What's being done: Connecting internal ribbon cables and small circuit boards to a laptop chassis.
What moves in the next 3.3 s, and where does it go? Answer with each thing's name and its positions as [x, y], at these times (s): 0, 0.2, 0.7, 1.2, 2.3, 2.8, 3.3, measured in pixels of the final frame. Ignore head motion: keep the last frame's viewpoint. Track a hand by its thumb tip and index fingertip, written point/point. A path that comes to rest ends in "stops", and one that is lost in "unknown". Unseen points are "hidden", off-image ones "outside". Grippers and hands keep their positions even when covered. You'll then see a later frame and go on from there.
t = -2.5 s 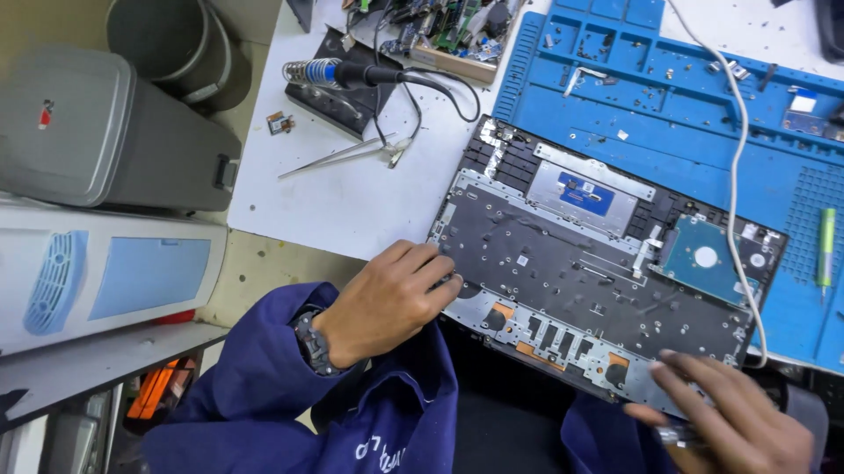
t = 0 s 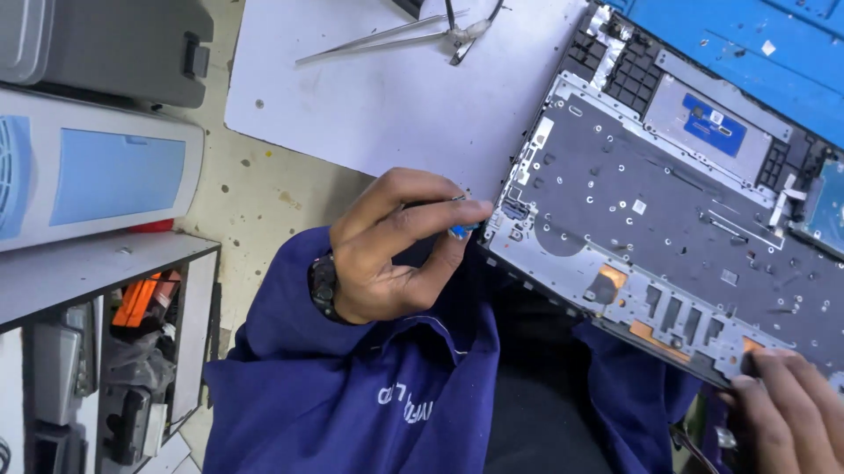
small blue circuit board: [460, 229] [464, 223] [494, 258] [495, 252] [491, 201] [475, 177] [478, 182]
silver precision screwdriver: [724, 435] [667, 415] [694, 447] [577, 342] [551, 230] [554, 232] [560, 235]
left hand: [461, 214]/[478, 207] [455, 211]/[472, 199] [478, 254]/[501, 247] [502, 258]/[496, 197] [491, 227]/[476, 178] [453, 180]/[471, 192] [455, 186]/[469, 198]
right hand: [706, 424]/[738, 372] [666, 378]/[675, 360] [664, 401]/[693, 377] [562, 338]/[547, 275] [507, 211]/[510, 216] [507, 221]/[506, 210] [514, 216]/[509, 211]

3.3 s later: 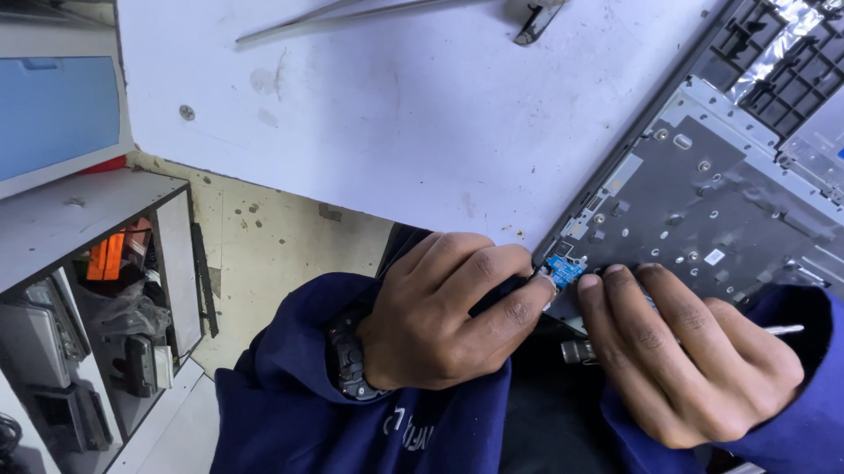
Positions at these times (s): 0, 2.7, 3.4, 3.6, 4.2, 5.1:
silver precision screwdriver: [673, 342] outside outside outside outside outside
left hand: [526, 275]/[544, 286] outside outside outside outside outside
right hand: [597, 293]/[588, 278] outside outside outside outside outside

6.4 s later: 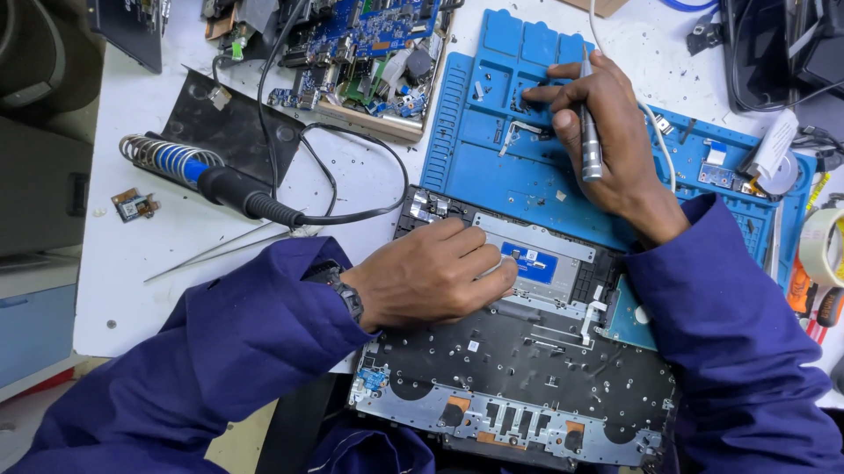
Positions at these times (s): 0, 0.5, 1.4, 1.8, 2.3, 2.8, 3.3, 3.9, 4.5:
silver precision screwdriver: [588, 121] [594, 124] [594, 122] [639, 103] [613, 101] [644, 103] outside outside outside
left hand: [512, 272]/[498, 264] [511, 271]/[498, 266] [512, 272]/[496, 268] [513, 272]/[494, 267] [516, 281]/[489, 270] [513, 286]/[497, 269] [523, 344]/[534, 313] outside outside
right hand: [561, 120]/[560, 115] [570, 124]/[562, 111] [570, 118]/[562, 104] [589, 84]/[591, 56] [558, 93]/[566, 94] [581, 91]/[593, 92] outside outside outside

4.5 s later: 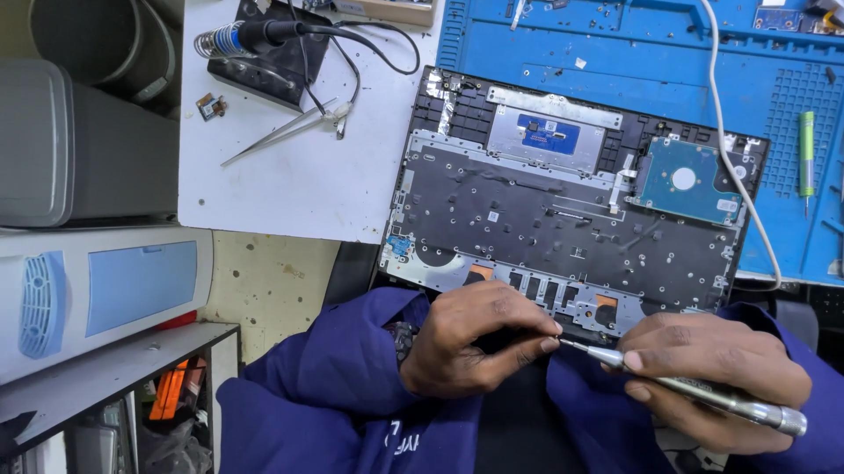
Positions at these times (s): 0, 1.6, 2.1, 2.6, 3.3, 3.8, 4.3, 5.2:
silver precision screwdriver: [692, 387] hidden [510, 287] [420, 255] [428, 257] [377, 247] [386, 252] [396, 246]
left hand: [558, 343]/[555, 330] [424, 275]/[412, 241] [386, 266]/[392, 247] [375, 253]/[383, 243] [379, 252]/[383, 244] [373, 259]/[380, 245] [372, 254]/[378, 244] [364, 255]/[375, 235]

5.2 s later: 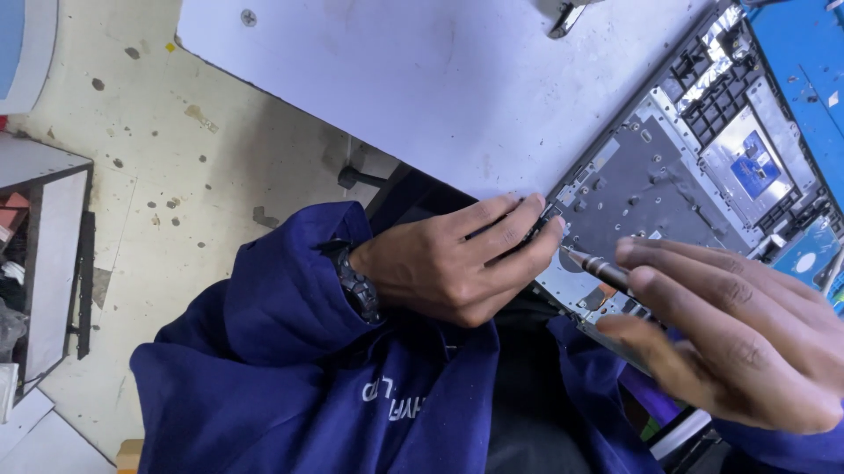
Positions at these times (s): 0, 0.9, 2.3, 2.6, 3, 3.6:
silver precision screwdriver: [615, 276] [619, 299] [750, 366] [741, 373] [666, 390] [627, 306]
left hand: [547, 261]/[556, 230] [550, 262]/[550, 231] [565, 242]/[556, 244] [576, 238]/[573, 237] [575, 251]/[571, 248] [552, 265]/[542, 249]
right hand: [596, 346]/[629, 272] [623, 337]/[614, 289] [588, 299]/[596, 281] [541, 262]/[567, 250] [679, 389]/[671, 382] [624, 348]/[645, 315]

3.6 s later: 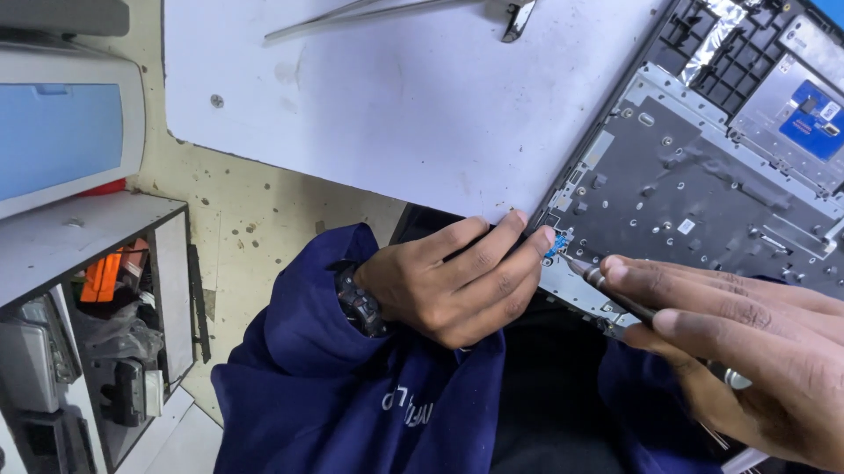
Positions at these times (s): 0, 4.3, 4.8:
silver precision screwdriver: [640, 309] [843, 349] [816, 330]
right hand: [642, 356]/[656, 321] outside/[830, 317] [837, 342]/[805, 309]

